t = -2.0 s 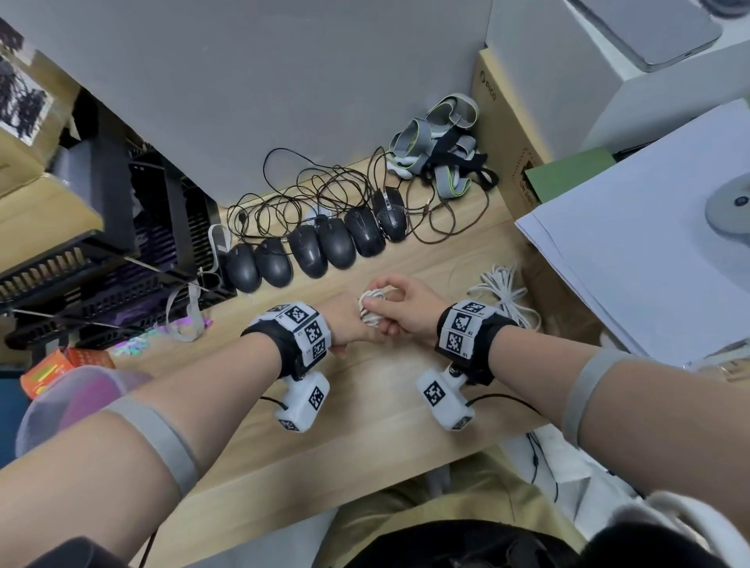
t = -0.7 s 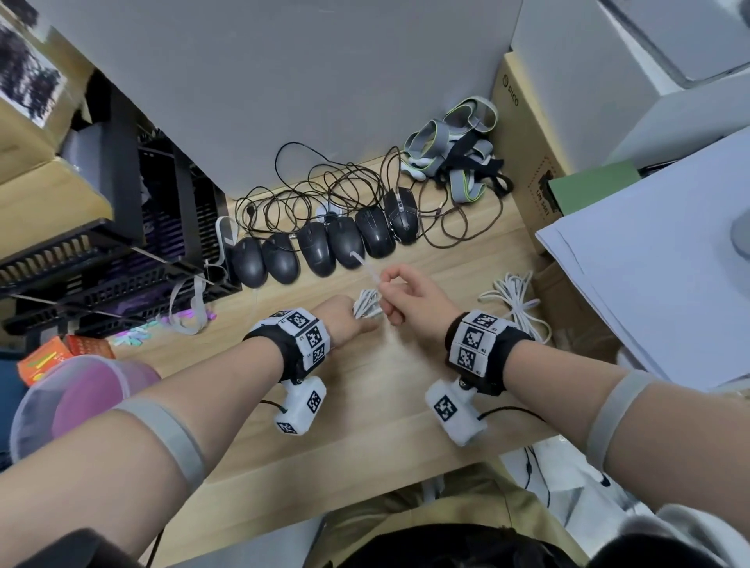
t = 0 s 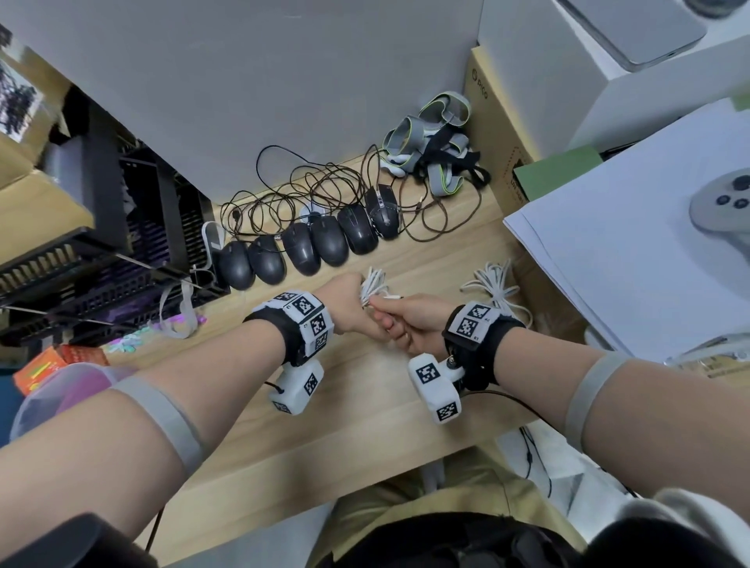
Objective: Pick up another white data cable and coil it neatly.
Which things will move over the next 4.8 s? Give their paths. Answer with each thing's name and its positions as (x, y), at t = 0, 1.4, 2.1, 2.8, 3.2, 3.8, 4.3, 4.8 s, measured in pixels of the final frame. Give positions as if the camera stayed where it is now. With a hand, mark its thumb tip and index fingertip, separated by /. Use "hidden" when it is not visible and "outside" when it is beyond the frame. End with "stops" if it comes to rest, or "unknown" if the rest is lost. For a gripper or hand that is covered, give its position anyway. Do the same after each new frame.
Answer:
coiled white data cable: (373, 288) (356, 280) (357, 285) (354, 285) (353, 286) (351, 289) (353, 285) (359, 283)
left hand: (389, 333)/(375, 308) (384, 258)/(366, 280) (380, 264)/(371, 294) (381, 270)/(385, 300) (380, 268)/(371, 291) (371, 275)/(361, 293) (371, 276)/(361, 298) (369, 277)/(359, 292)
right hand: (370, 296)/(380, 313) (384, 312)/(379, 302) (376, 309)/(369, 302) (368, 301)/(364, 289) (369, 292)/(370, 283) (368, 299)/(358, 288) (366, 302)/(357, 297) (367, 313)/(362, 305)

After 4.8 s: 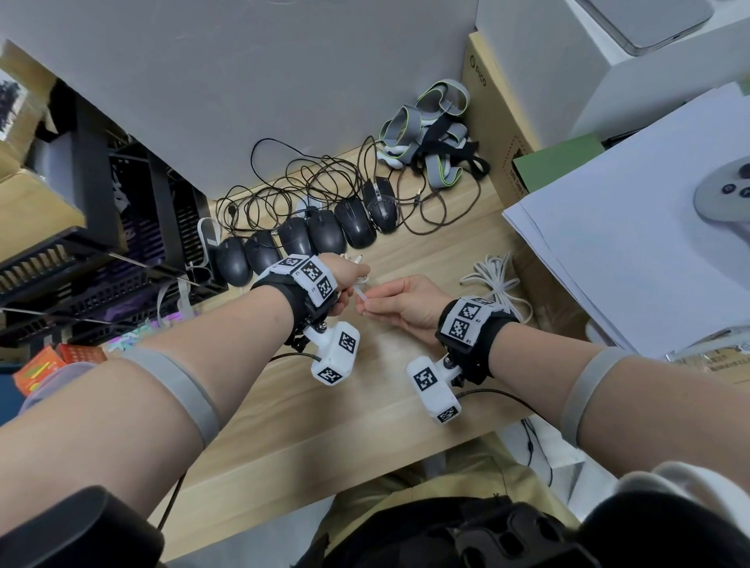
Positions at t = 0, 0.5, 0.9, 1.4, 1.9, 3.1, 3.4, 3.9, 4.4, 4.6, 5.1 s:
coiled white data cable: (356, 279) (352, 278) (353, 270) (349, 253) (350, 259) (359, 285) (358, 287) (359, 286) (353, 287) stops
left hand: (367, 272)/(357, 287) (373, 262)/(360, 293) (373, 260)/(362, 281) (369, 251)/(360, 282) (369, 253)/(359, 278) (384, 264)/(377, 297) (384, 266)/(370, 300) (384, 263)/(364, 294) (378, 270)/(364, 298) (376, 268)/(362, 302) (375, 267)/(359, 292)
right hand: (365, 309)/(360, 301) (366, 301)/(359, 299) (368, 297)/(363, 298) (369, 295)/(364, 296) (370, 290)/(375, 279) (369, 302)/(364, 296) (369, 305)/(363, 301) (369, 303)/(364, 300) (365, 293)/(367, 294) (360, 293)/(366, 297) (366, 296)/(369, 287)

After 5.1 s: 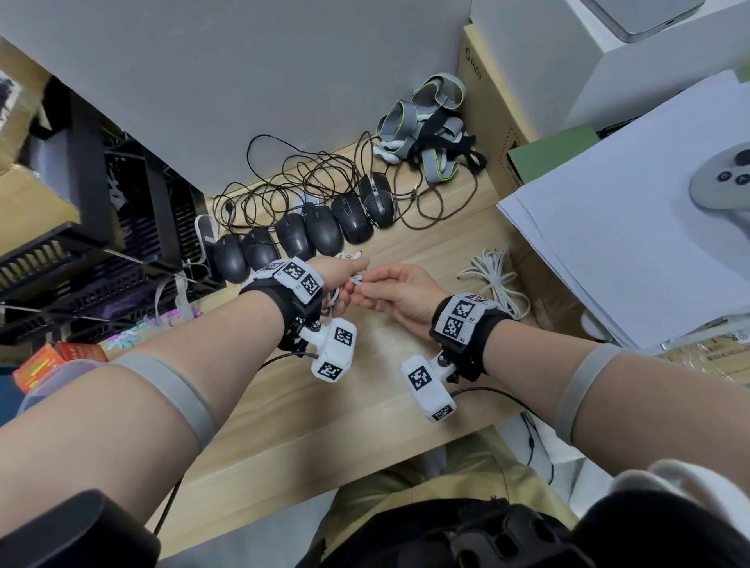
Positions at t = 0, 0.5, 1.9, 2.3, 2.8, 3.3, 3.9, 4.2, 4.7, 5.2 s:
coiled white data cable: (348, 278) (342, 279) (345, 243) (343, 232) (358, 235) (354, 239) (346, 250) (367, 266) (368, 271) (422, 301)
white zip tie: (356, 280) (353, 281) hidden (369, 266) (373, 271) (377, 275) (373, 279) (377, 282) (384, 287) hidden
left hand: (371, 261)/(355, 287) (363, 284)/(352, 287) (385, 262)/(350, 261) (363, 235)/(357, 246) (379, 265)/(360, 256) (361, 263)/(358, 269) (376, 256)/(351, 271) (388, 275)/(374, 285) (381, 270)/(373, 288) (431, 293)/(419, 301)
right hand: (361, 290)/(364, 280) (361, 289)/(363, 281) (377, 278)/(383, 284) (384, 270)/(388, 280) (381, 269)/(388, 278) (389, 276)/(387, 287) (389, 286)/(389, 300) (393, 293)/(386, 300) (384, 290)/(397, 304) (442, 276)/(460, 265)

